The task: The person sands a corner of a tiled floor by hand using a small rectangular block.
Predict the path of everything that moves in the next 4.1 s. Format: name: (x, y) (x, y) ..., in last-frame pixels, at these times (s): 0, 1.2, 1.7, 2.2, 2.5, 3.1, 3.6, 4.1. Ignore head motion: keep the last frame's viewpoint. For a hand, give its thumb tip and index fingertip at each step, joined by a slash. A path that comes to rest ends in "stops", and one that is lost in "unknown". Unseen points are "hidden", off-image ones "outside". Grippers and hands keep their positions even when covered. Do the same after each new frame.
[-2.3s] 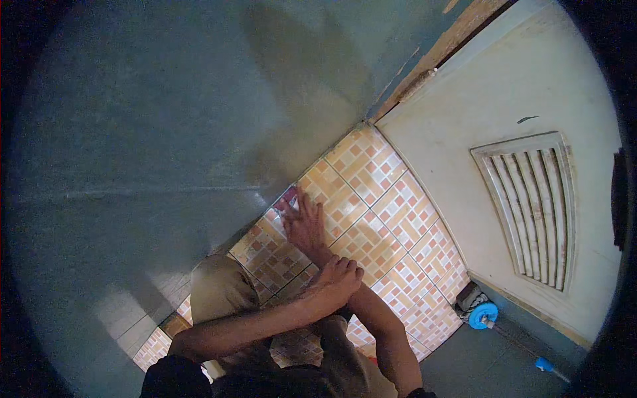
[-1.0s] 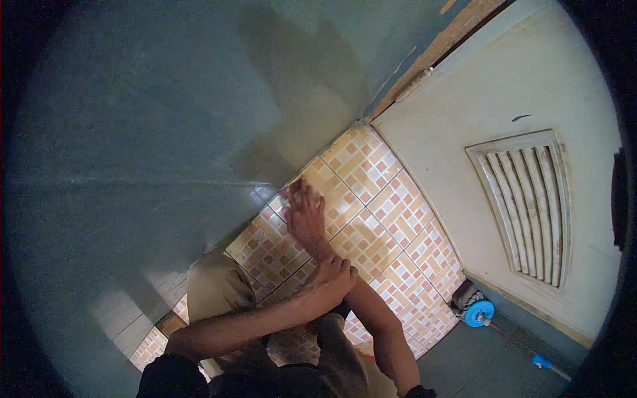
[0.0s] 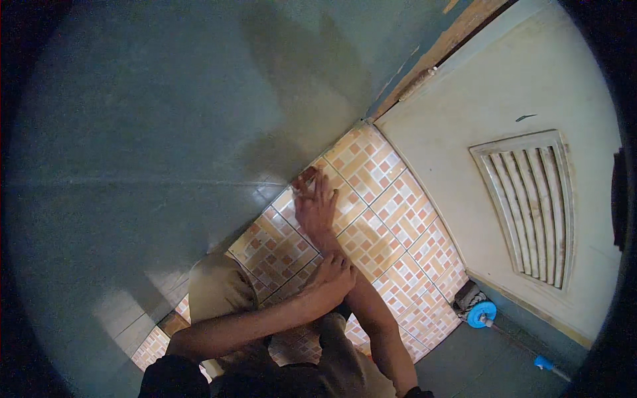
small reddish-brown sanding block: (306, 179) (290, 190) (306, 180) (295, 188) (303, 180) (289, 196) (341, 152) (306, 181)
right hand: (296, 196)/(301, 179) (282, 209)/(287, 187) (293, 197)/(302, 177) (285, 205)/(294, 185) (289, 200)/(298, 181) (283, 213)/(287, 194) (336, 165)/(342, 150) (299, 200)/(304, 178)

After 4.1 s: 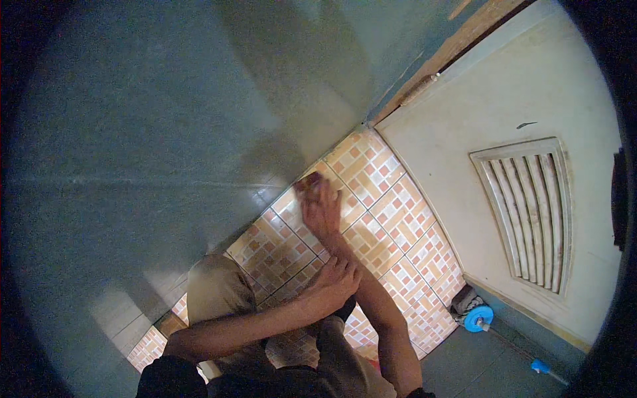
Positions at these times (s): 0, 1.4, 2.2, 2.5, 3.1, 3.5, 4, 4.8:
small reddish-brown sanding block: (309, 183) (305, 191) (305, 194) (310, 202) (312, 190) (310, 187) stops
left hand: (341, 291)/(352, 272) (346, 289)/(354, 272) (348, 287)/(357, 270) (350, 286)/(360, 269) (348, 288)/(355, 273) (348, 288)/(357, 272) (364, 286)/(384, 263) (366, 285)/(384, 265)
right hand: (301, 202)/(307, 180) (295, 205)/(303, 188) (298, 210)/(305, 191) (317, 210)/(313, 195) (313, 195)/(317, 189) (311, 191)/(313, 185) (309, 188)/(306, 182) (306, 193)/(305, 188)

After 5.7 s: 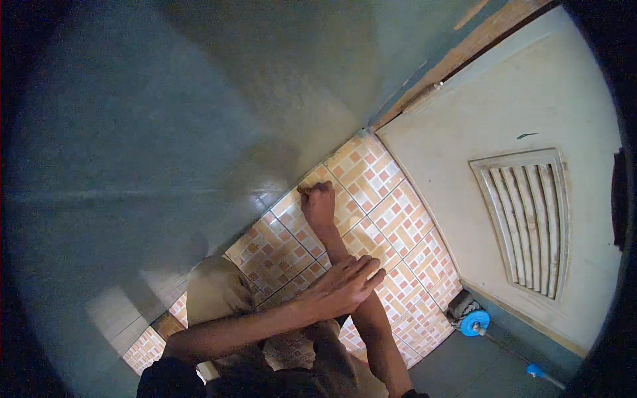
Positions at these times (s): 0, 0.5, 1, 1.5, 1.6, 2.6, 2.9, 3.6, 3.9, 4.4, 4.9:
small reddish-brown sanding block: (305, 191) (303, 187) (310, 206) (309, 188) (309, 190) (337, 160) (334, 164) (358, 145) (331, 168) (327, 174) (333, 170)
right hand: (304, 195)/(305, 192) (300, 193)/(300, 189) (311, 212)/(312, 210) (309, 192)/(310, 189) (310, 192)/(309, 189) (334, 164)/(332, 160) (339, 170)/(333, 159) (352, 160)/(351, 146) (335, 175)/(332, 165) (328, 180)/(326, 169) (336, 180)/(328, 163)

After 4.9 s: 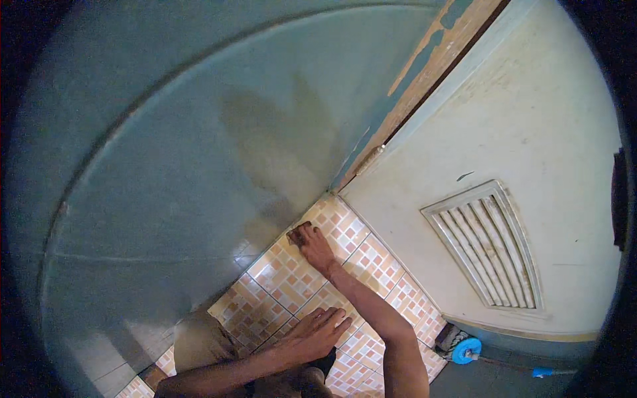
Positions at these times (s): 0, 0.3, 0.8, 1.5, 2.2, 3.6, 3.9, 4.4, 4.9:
small reddish-brown sanding block: (300, 233) (313, 217) (302, 228) (300, 225) (322, 209) (321, 209) (309, 226) (325, 205) (325, 203)
left hand: (332, 336)/(345, 319) (332, 336)/(345, 318) (331, 337)/(344, 319) (331, 338)/(346, 320) (330, 339)/(344, 321) (329, 338)/(344, 319) (329, 337)/(345, 318) (330, 335)/(345, 316) (330, 327)/(346, 303)
right hand: (304, 241)/(295, 227) (311, 236)/(306, 217) (303, 242)/(297, 225) (303, 242)/(299, 227) (318, 227)/(312, 210) (313, 229)/(315, 206) (300, 249)/(305, 225) (313, 222)/(324, 199) (316, 220)/(329, 196)

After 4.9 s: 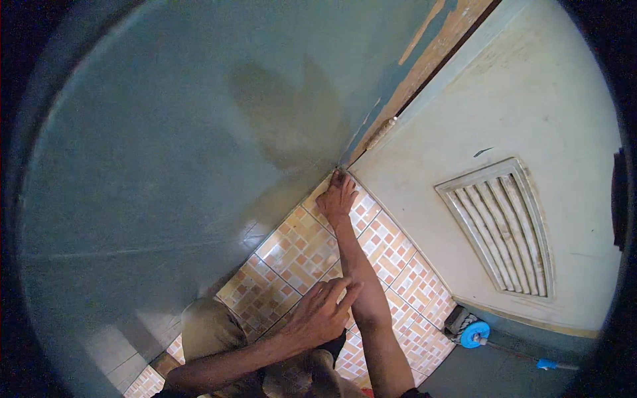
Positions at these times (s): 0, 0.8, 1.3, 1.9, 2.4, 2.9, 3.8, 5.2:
small reddish-brown sanding block: (338, 179) (329, 196) (338, 178) (336, 183) (341, 180) (344, 179) (336, 192) (318, 209)
right hand: (329, 197)/(342, 173) (317, 213)/(327, 189) (323, 193)/(336, 169) (322, 200)/(333, 175) (326, 194)/(332, 176) (332, 193)/(337, 175) (326, 207)/(331, 188) (306, 229)/(310, 205)

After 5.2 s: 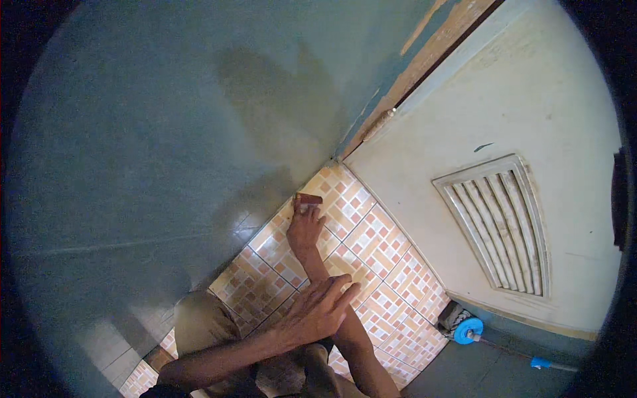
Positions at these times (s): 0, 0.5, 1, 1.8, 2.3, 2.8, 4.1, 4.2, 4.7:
right hand: (297, 221)/(301, 197) (292, 218)/(295, 197) (312, 216)/(311, 203) (308, 205)/(307, 198) (305, 205)/(305, 202) (307, 204)/(305, 199) (300, 206)/(300, 198) stops

